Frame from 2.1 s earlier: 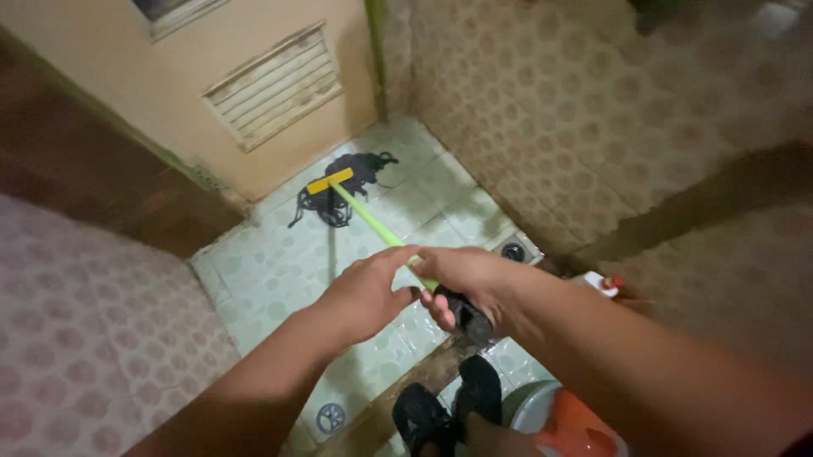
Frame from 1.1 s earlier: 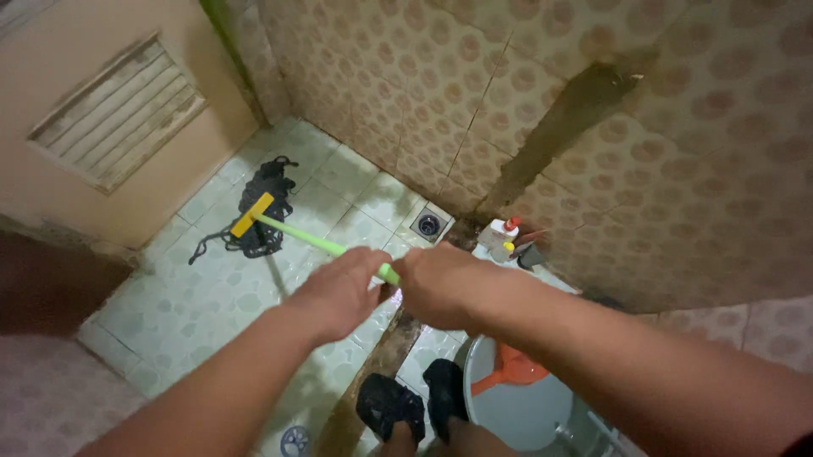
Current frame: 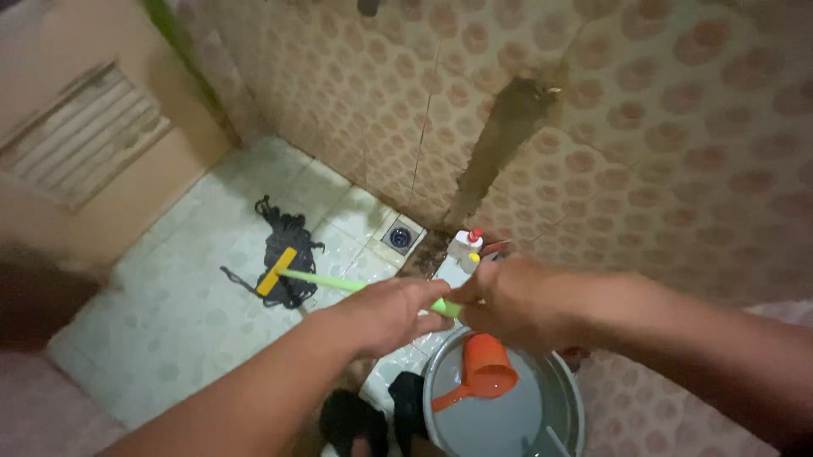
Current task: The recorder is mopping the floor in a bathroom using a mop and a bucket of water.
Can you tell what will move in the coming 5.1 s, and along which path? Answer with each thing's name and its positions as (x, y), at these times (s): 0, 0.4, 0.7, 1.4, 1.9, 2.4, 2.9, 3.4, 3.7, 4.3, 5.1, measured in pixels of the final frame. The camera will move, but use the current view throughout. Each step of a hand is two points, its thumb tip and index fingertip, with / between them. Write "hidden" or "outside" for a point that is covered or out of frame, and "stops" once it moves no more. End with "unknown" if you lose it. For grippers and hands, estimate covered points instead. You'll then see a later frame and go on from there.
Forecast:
string mop with green handle and yellow head: (356, 287) (304, 282) (285, 282) (284, 288) (298, 270) (349, 273) (282, 274) (184, 358) (133, 369) (199, 359) (410, 275)
left hand: (446, 329)/(446, 300) (391, 317)/(388, 285) (346, 326)/(355, 291) (343, 301)/(342, 273) (366, 266)/(367, 229) (398, 272)/(411, 231) (338, 245)/(326, 233) (260, 318)/(253, 295) (214, 336)/(209, 309) (265, 331)/(268, 309) (459, 276)/(461, 256)
right hand: (469, 313)/(455, 308) (398, 308)/(390, 298) (354, 318)/(371, 323) (392, 230)/(364, 257) (374, 210)/(378, 225) (454, 183)/(453, 193) (333, 174)/(335, 187) (241, 270)/(233, 272) (195, 292)/(190, 297) (277, 272)/(267, 275) (536, 237)/(530, 234)

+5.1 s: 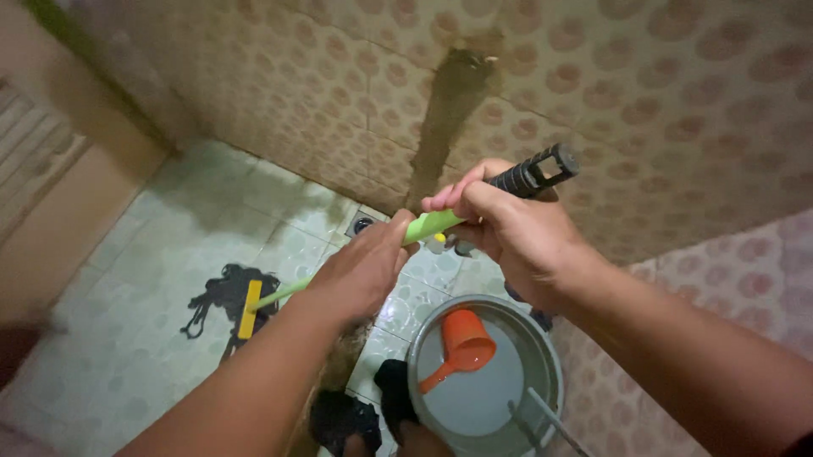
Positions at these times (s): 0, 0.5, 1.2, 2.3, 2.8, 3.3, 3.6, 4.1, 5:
string mop with green handle and yellow head: (351, 260) (335, 254) (257, 227) (323, 131) (296, 127) (195, 109) (137, 86) (45, 75) (39, 181)
left hand: (407, 253)/(407, 232) (401, 260)/(395, 244) (306, 236)/(318, 212) (377, 161)/(379, 144) (344, 167)/(356, 149) (245, 150)/(244, 141) (197, 130)/(197, 126) (125, 125)/(139, 108) (123, 215)/(139, 200)
right hand: (462, 199)/(456, 196) (438, 218)/(429, 223) (326, 182)/(316, 181) (411, 113)/(400, 121) (391, 130)/(379, 136) (234, 122)/(231, 122) (160, 94)/(161, 96) (27, 61)/(33, 70) (2, 198)/(11, 195)

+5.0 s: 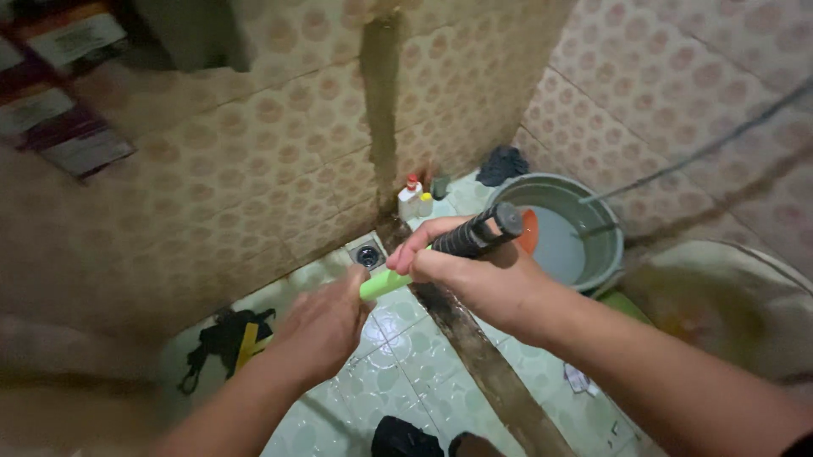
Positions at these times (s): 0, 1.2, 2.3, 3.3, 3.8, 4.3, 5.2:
string mop with green handle and yellow head: (330, 311) (504, 329) (434, 399) (317, 428) (306, 442) outside outside
left hand: (371, 303)/(361, 289) (527, 335)/(521, 323) (471, 424)/(467, 406) outside outside outside outside
right hand: (416, 259)/(402, 268) (698, 377)/(634, 331) outside outside outside outside unknown

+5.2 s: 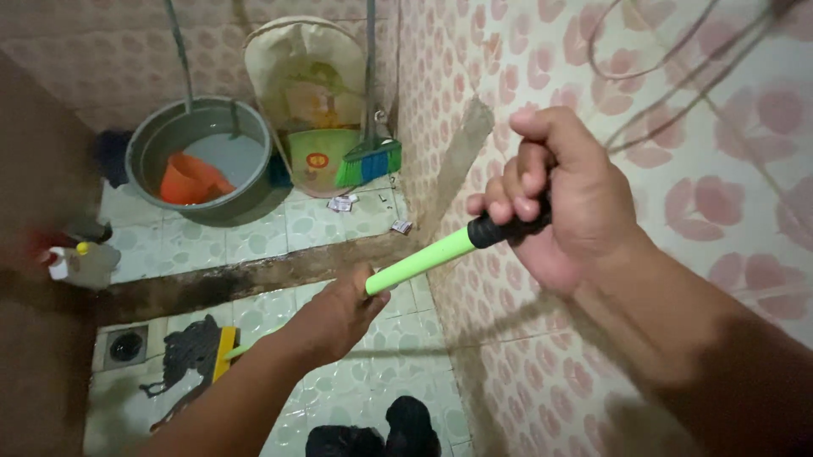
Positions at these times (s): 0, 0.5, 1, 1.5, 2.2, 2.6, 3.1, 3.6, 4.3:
string mop with green handle and yellow head: (338, 301) (244, 339) (299, 314) (406, 301) (299, 326) (288, 337) (405, 370) (504, 410) (421, 383)
left hand: (387, 295)/(371, 295) (285, 346)/(276, 338) (341, 309)/(328, 300) (443, 289)/(434, 278) (352, 320)/(346, 309) (331, 340)/(316, 332) (435, 363)/(422, 352) (521, 402)/(507, 381) (427, 373)/(415, 356)
right hand: (526, 114)/(551, 180) (360, 246)/(391, 292) (434, 176)/(462, 223) (655, 104)/(704, 170) (476, 189)/(519, 250) (440, 206)/(479, 276) (649, 287)/(696, 365) outside (634, 322)/(669, 398)

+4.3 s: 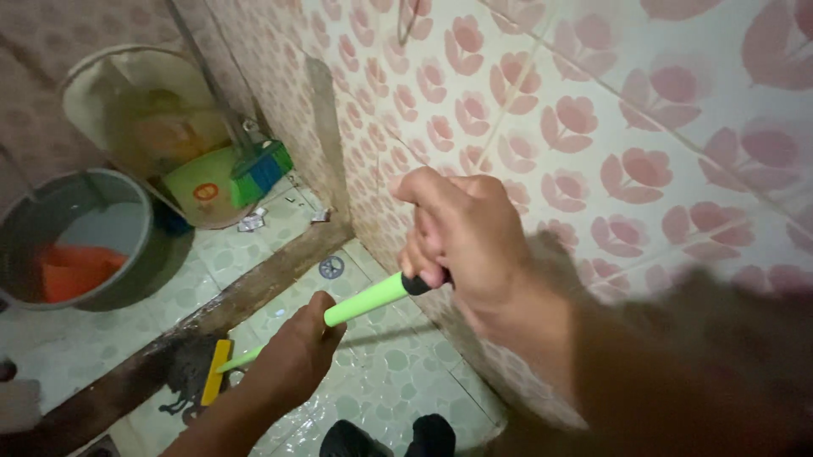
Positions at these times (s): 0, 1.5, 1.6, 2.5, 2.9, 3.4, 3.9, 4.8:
string mop with green handle and yellow head: (305, 329) outside outside outside (61, 336) (13, 371) outside outside
left hand: (343, 326)/(329, 318) outside outside outside (12, 257)/(53, 262) outside/(5, 325) outside outside
right hand: (400, 188)/(439, 230) outside (6, 396)/(2, 424) (148, 352)/(141, 365) (180, 329)/(169, 321) (100, 373)/(34, 341) (25, 431)/(7, 421) outside

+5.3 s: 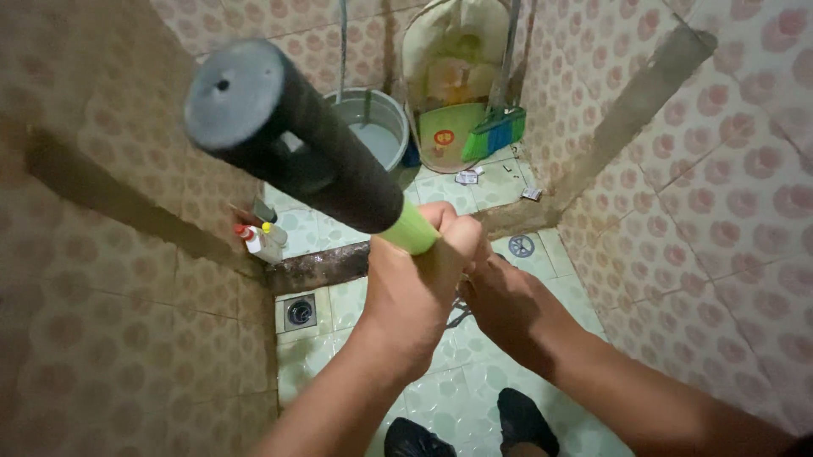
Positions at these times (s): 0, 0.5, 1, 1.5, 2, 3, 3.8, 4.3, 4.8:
string mop with green handle and yellow head: (447, 258) (455, 235) (399, 264) (341, 281) (400, 295) (406, 366) (452, 331) (400, 357) (421, 364)
left hand: (473, 230)/(467, 260) (480, 190)/(484, 221) (393, 227)/(393, 243) (284, 233)/(284, 254) (385, 308)/(385, 308) (374, 394)/(378, 415) (441, 345)/(441, 366) (365, 394)/(352, 423) (386, 392)/(370, 424)
right hand: (465, 269)/(457, 261) (472, 253)/(462, 227) (431, 287)/(432, 268) (395, 332)/(385, 269) (418, 282)/(423, 285) (414, 352)/(411, 356) (454, 317)/(457, 316) (385, 343)/(393, 356) (419, 349)/(424, 369)

